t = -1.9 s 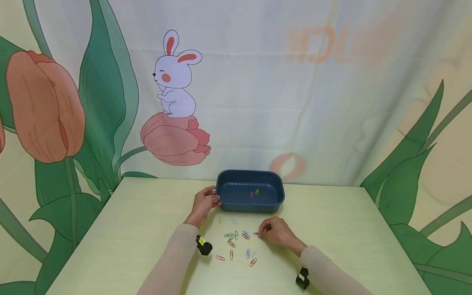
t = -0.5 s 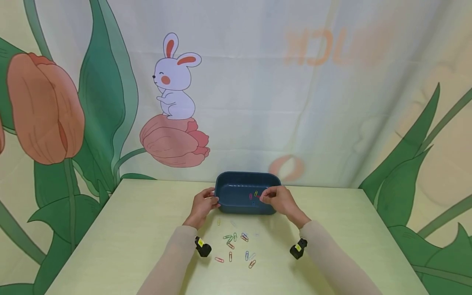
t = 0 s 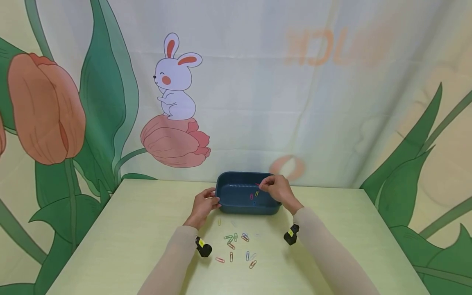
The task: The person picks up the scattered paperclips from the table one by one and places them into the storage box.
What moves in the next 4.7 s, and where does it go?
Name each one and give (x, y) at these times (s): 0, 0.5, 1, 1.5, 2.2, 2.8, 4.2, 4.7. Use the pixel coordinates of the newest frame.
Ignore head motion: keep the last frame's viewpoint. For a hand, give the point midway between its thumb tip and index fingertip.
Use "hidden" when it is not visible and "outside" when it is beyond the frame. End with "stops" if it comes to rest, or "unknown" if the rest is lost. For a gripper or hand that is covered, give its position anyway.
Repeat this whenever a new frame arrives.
red paperclip: (258, 186) (255, 180) (247, 200) stops
right hand: (253, 182) (250, 178) (248, 177) (251, 171) (254, 178) (256, 196) (251, 223) (252, 225)

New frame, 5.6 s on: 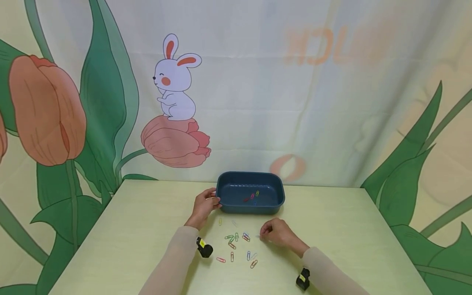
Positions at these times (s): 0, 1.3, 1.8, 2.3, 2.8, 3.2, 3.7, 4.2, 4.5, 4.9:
white paperclip: (258, 236) (261, 199) (258, 187) (255, 182) (252, 195) stops
right hand: (254, 227) (255, 196) (252, 185) (249, 180) (248, 177) (250, 177) (252, 185) (252, 197) (252, 208) (251, 220)

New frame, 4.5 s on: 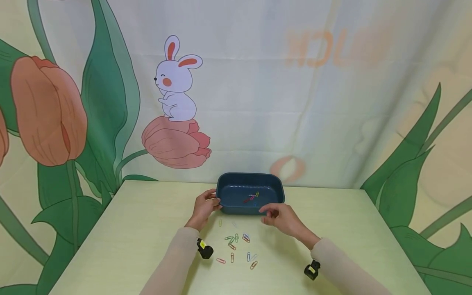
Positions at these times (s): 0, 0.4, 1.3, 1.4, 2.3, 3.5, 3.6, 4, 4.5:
white paperclip: (254, 256) (254, 256) (254, 256) (254, 256) (257, 249) (258, 203) (257, 199) (255, 192) (255, 187)
right hand: (252, 209) (251, 221) (247, 240) (247, 241) (251, 234) (254, 197) (253, 195) (252, 187) (251, 183)

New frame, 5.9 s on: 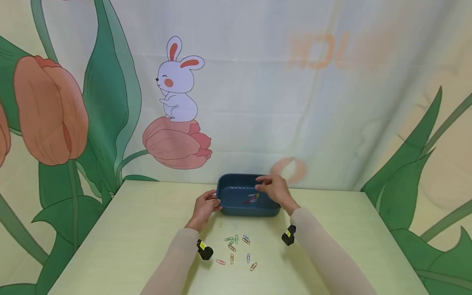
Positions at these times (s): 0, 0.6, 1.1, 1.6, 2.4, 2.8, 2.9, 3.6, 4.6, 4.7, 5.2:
red paperclip: (253, 266) (253, 266) (253, 266) (253, 266) (253, 266) (253, 267) (253, 267) (255, 242) (259, 202) (259, 199) (257, 194)
right hand: (248, 179) (246, 192) (246, 214) (249, 234) (246, 252) (247, 254) (248, 254) (253, 233) (254, 198) (253, 196) (252, 187)

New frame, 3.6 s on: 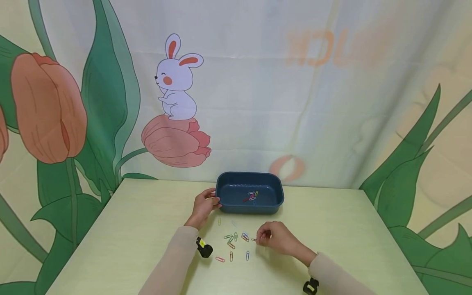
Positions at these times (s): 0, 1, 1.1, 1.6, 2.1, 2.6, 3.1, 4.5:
red paperclip: (254, 240) (258, 200) (258, 197) (256, 192) (256, 187) (242, 199) stops
right hand: (252, 231) (253, 196) (252, 194) (251, 185) (250, 182) (248, 180) (245, 186) (239, 221)

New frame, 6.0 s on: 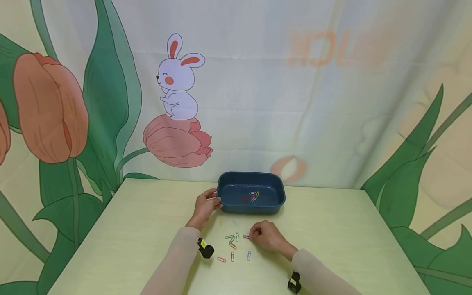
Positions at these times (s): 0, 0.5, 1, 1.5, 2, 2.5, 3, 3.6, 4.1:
red paperclip: (246, 237) (250, 228) (256, 212) (261, 198) (262, 188) (259, 185) (256, 186) (255, 201) (255, 201)
right hand: (245, 227) (248, 219) (252, 206) (256, 193) (257, 183) (254, 180) (251, 182) (255, 178) (264, 180)

